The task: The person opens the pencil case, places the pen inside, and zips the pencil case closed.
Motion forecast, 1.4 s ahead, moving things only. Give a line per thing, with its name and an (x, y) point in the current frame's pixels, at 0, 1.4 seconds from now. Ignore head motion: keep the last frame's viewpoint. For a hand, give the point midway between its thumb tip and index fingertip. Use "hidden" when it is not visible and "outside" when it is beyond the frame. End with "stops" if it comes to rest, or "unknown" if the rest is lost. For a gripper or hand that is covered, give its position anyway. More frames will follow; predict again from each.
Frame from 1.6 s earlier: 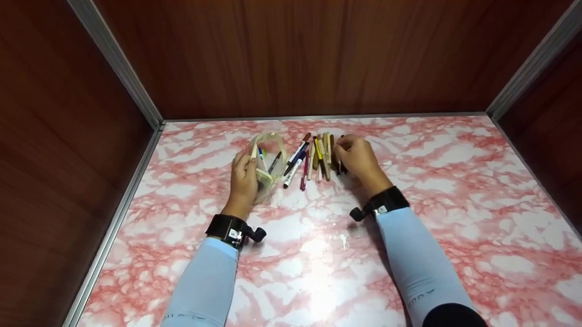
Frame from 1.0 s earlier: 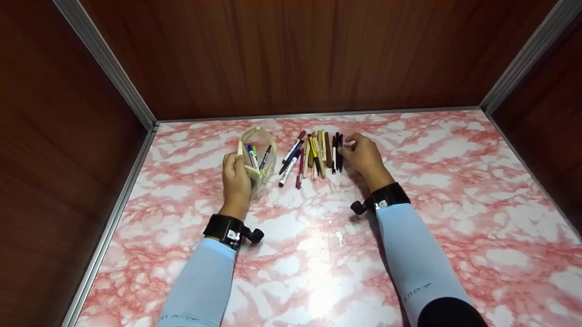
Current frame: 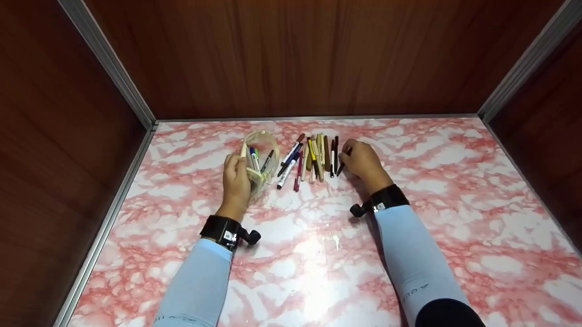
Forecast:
dark purple pen: (344, 161) (331, 139)
right hand: (347, 150) (335, 135)

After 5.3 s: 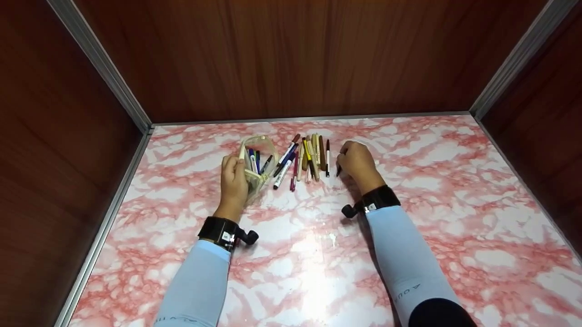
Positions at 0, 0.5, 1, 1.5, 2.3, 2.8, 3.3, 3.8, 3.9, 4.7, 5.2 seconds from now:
slim black pen: (340, 163) (343, 167) (343, 166) (324, 141) (271, 144) (257, 164) hidden hidden hidden hidden hidden
right hand: (347, 153) (349, 153) (349, 151) (331, 136) (278, 139) (261, 155) (301, 149) (330, 148) (332, 147) (329, 153) (333, 152)

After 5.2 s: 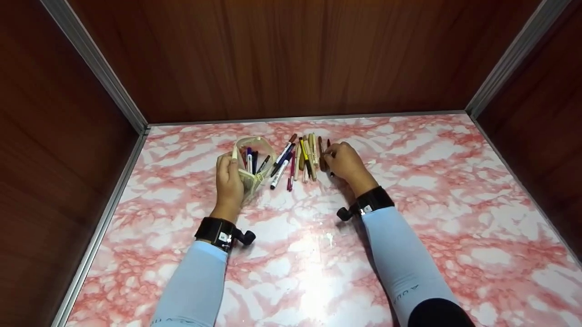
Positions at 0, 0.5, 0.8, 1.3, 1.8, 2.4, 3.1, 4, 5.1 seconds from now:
white pen with dark brown cap: (330, 157) (335, 158) (336, 160) (338, 163) (338, 163) (317, 141) (256, 164) hidden hidden
right hand: (330, 152) (338, 150) (339, 148) (340, 155) (341, 154) (324, 134) (263, 154) (321, 143) (329, 155)

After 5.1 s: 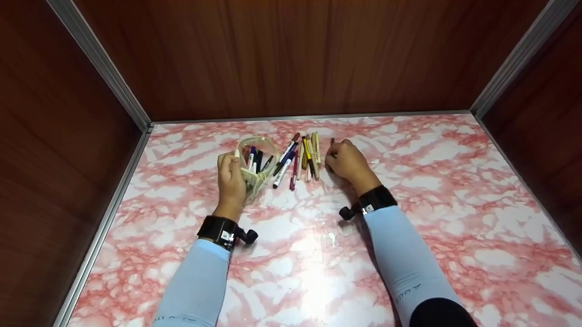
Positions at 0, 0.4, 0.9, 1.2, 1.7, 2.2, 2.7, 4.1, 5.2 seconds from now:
brown pen: (332, 153) (335, 155) (335, 156) (337, 154) (327, 146) (294, 146) (261, 162) hidden hidden
cream pen: (317, 149) (317, 149) (317, 149) (317, 149) (317, 149) (317, 149) (317, 149) (317, 148) (335, 150)
right hand: (332, 154) (339, 154) (340, 147) (341, 147) (332, 138) (302, 137) (264, 155) (320, 154) (339, 155)

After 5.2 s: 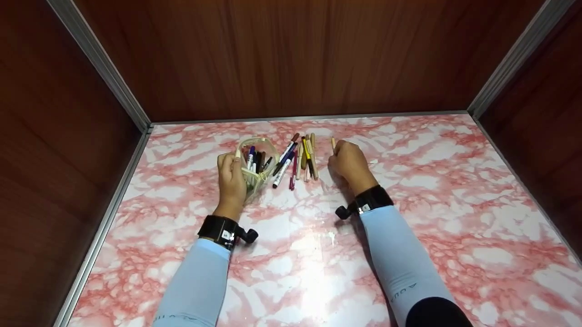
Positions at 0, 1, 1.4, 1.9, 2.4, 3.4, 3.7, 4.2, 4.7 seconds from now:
cream pen: (334, 150) (334, 157) (325, 147) (300, 142) (262, 163) hidden hidden hidden hidden
right hand: (338, 155) (339, 149) (330, 141) (306, 138) (268, 155) (319, 149) stops

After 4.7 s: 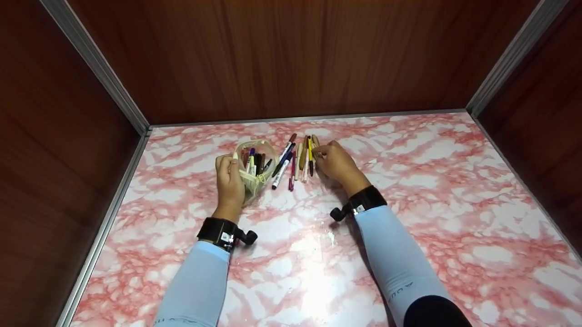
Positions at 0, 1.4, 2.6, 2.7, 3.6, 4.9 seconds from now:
tan pen: (317, 148) (331, 155) (302, 144) (296, 144) (258, 164) (258, 164)
right hand: (319, 152) (336, 153) (309, 140) (304, 141) (269, 153) (327, 154)

